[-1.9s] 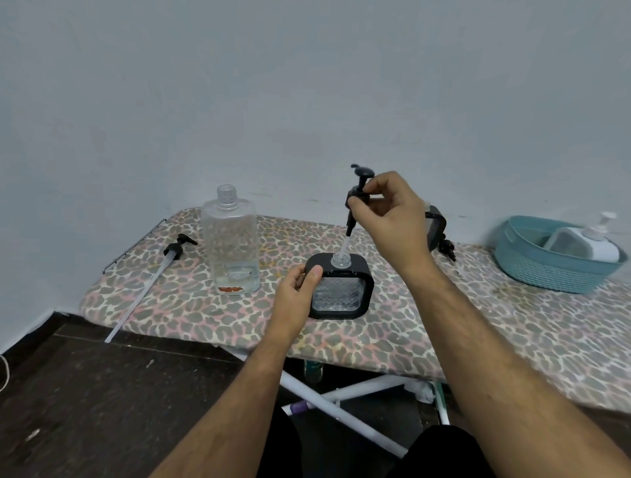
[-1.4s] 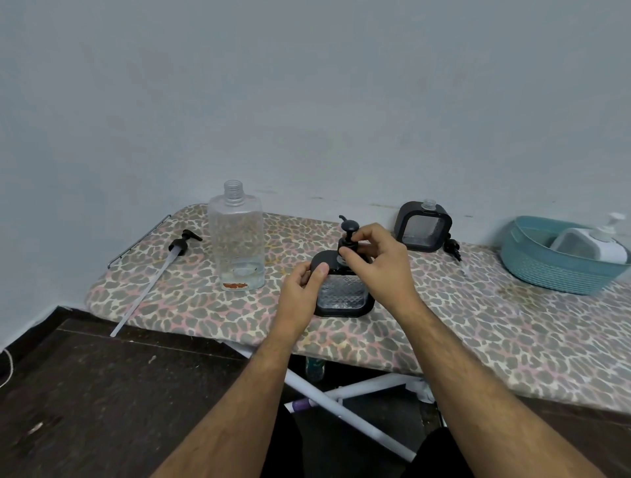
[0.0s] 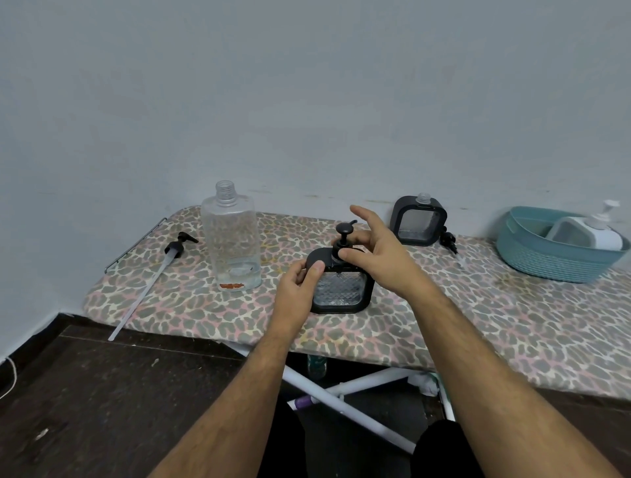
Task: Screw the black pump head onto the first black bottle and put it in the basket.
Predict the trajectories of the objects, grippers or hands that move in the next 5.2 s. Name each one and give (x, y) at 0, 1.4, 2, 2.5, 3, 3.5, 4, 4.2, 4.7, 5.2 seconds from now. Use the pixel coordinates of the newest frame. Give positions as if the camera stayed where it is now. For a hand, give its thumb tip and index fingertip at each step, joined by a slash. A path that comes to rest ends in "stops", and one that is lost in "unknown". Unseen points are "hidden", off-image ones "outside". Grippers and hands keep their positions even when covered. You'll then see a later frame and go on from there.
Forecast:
right hand: (338, 253)/(348, 209) (349, 253)/(342, 210) (334, 248)/(344, 207) (339, 254)/(341, 217) (347, 258)/(343, 212) (326, 253)/(361, 210) (340, 259)/(347, 216) (330, 257)/(347, 224) (332, 256)/(349, 219) (335, 256)/(348, 219)

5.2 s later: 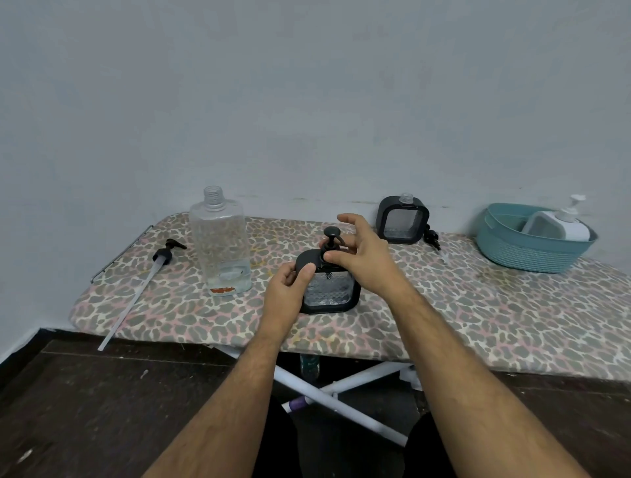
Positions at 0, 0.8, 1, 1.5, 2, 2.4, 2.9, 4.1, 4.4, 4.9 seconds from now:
black square bottle with clear window: (328, 283) (329, 282) (330, 283) (331, 281) (389, 252) (475, 214) (543, 198) (535, 228) stops
black pump head: (330, 243) (332, 244) (331, 245) (333, 243) (396, 210) (488, 172) (558, 164) (546, 205) stops
left hand: (314, 264)/(314, 267) (315, 263)/(313, 261) (310, 268)/(299, 254) (304, 275)/(297, 259) (360, 235)/(364, 224) (444, 193)/(451, 187) (515, 175)/(517, 176) (525, 208)/(528, 203) (523, 211)/(526, 204) (528, 206)/(528, 211)
right hand: (324, 256)/(335, 220) (336, 255)/(353, 220) (352, 282)/(360, 246) (356, 287)/(356, 259) (412, 261)/(418, 236) (493, 223)/(508, 206) (551, 210)/(577, 197) (537, 231)/(567, 228) (535, 230)/(557, 225) (540, 229)/(550, 233)

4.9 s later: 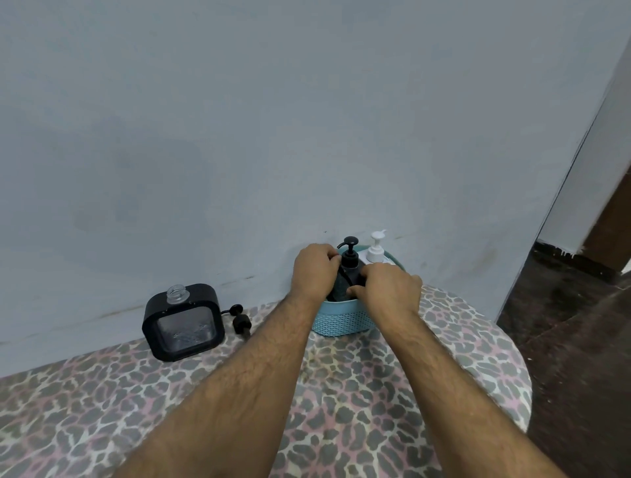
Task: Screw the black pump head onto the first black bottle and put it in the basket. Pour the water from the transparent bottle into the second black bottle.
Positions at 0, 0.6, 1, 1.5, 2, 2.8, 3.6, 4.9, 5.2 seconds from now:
black square bottle with clear window: (183, 322) (183, 322) (183, 322) (183, 322) (183, 322) (187, 322) (91, 443) outside outside
left hand: (335, 254)/(338, 257) (312, 305)/(301, 274) (202, 426)/(188, 346) outside (74, 462)/(50, 387) (168, 338)/(155, 297) (37, 468)/(21, 398) outside outside
right hand: (351, 282)/(362, 282) (334, 289)/(351, 262) (206, 417)/(247, 322) outside/(108, 455) (95, 425)/(169, 348) (212, 324)/(212, 287) (120, 455)/(139, 375) outside outside

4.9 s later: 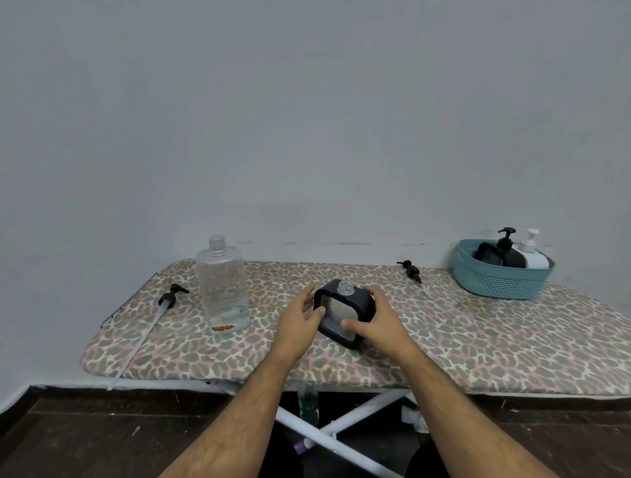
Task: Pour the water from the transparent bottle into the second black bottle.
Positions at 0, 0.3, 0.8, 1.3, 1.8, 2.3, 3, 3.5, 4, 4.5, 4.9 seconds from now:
large transparent bottle: (223, 286) (223, 286) (221, 286) (228, 289) (256, 286) (279, 285) (286, 292) (290, 287) (290, 281) (289, 275) (289, 271)
left hand: (320, 307)/(311, 283) (283, 299)/(280, 289) (231, 282)/(194, 271) (239, 290)/(211, 279) (269, 288)/(243, 265) (290, 295)/(276, 258) (300, 303)/(299, 259) (307, 298)/(310, 256) (306, 290)/(312, 250) (306, 286)/(314, 248) (305, 283)/(317, 245)

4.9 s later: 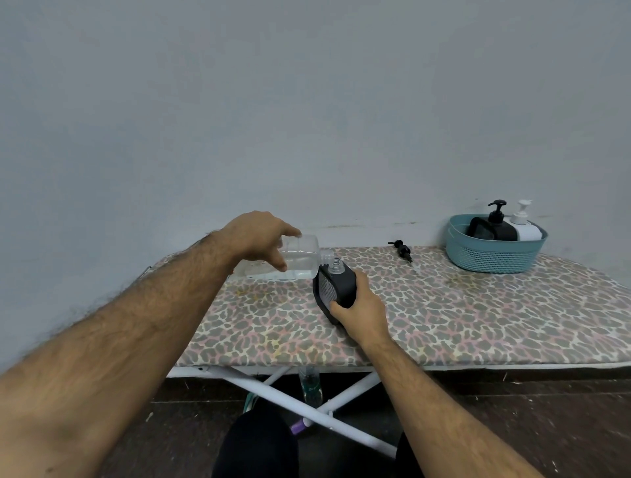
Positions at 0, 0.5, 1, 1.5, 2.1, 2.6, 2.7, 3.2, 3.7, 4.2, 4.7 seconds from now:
large transparent bottle: (275, 256) (275, 254) (277, 252) (278, 249) (280, 248) (280, 247) (281, 247) (282, 244) (282, 242) (284, 240) (285, 237)
left hand: (287, 267)/(299, 229) (286, 265)/(300, 226) (285, 262)/(301, 224) (285, 261)/(302, 224) (284, 258)/(303, 222) (284, 258)/(304, 221) (284, 257)/(304, 221) (284, 254)/(306, 218) (284, 251)/(308, 217) stops

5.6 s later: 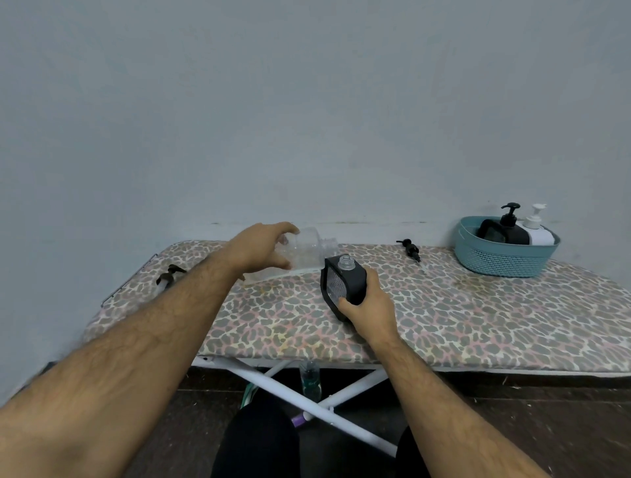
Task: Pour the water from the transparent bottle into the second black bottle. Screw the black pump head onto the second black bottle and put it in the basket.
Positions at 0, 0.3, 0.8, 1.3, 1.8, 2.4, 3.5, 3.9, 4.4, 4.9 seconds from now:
black pump head: (411, 249) (411, 249) (411, 249) (411, 249) (411, 249) (411, 249) (408, 244) (387, 247) (356, 198) (343, 246)
large transparent bottle: (284, 254) (266, 254) (214, 254) (207, 256) stops
left hand: (292, 266)/(298, 230) (271, 256)/(258, 226) (213, 253)/(200, 233) (208, 257)/(199, 240) (212, 258)/(197, 249) (334, 280)/(313, 255) (338, 286)/(325, 265) (338, 286)/(322, 266) (317, 268)/(318, 266) (318, 269)/(321, 267)
right hand: (339, 299)/(359, 268) (340, 299)/(359, 268) (341, 300)/(357, 269) (340, 300)/(356, 270) (339, 300)/(355, 271) (351, 303)/(356, 255) (405, 247)/(412, 252) (382, 245)/(386, 250) (355, 203)/(358, 192) (344, 249)/(342, 238)

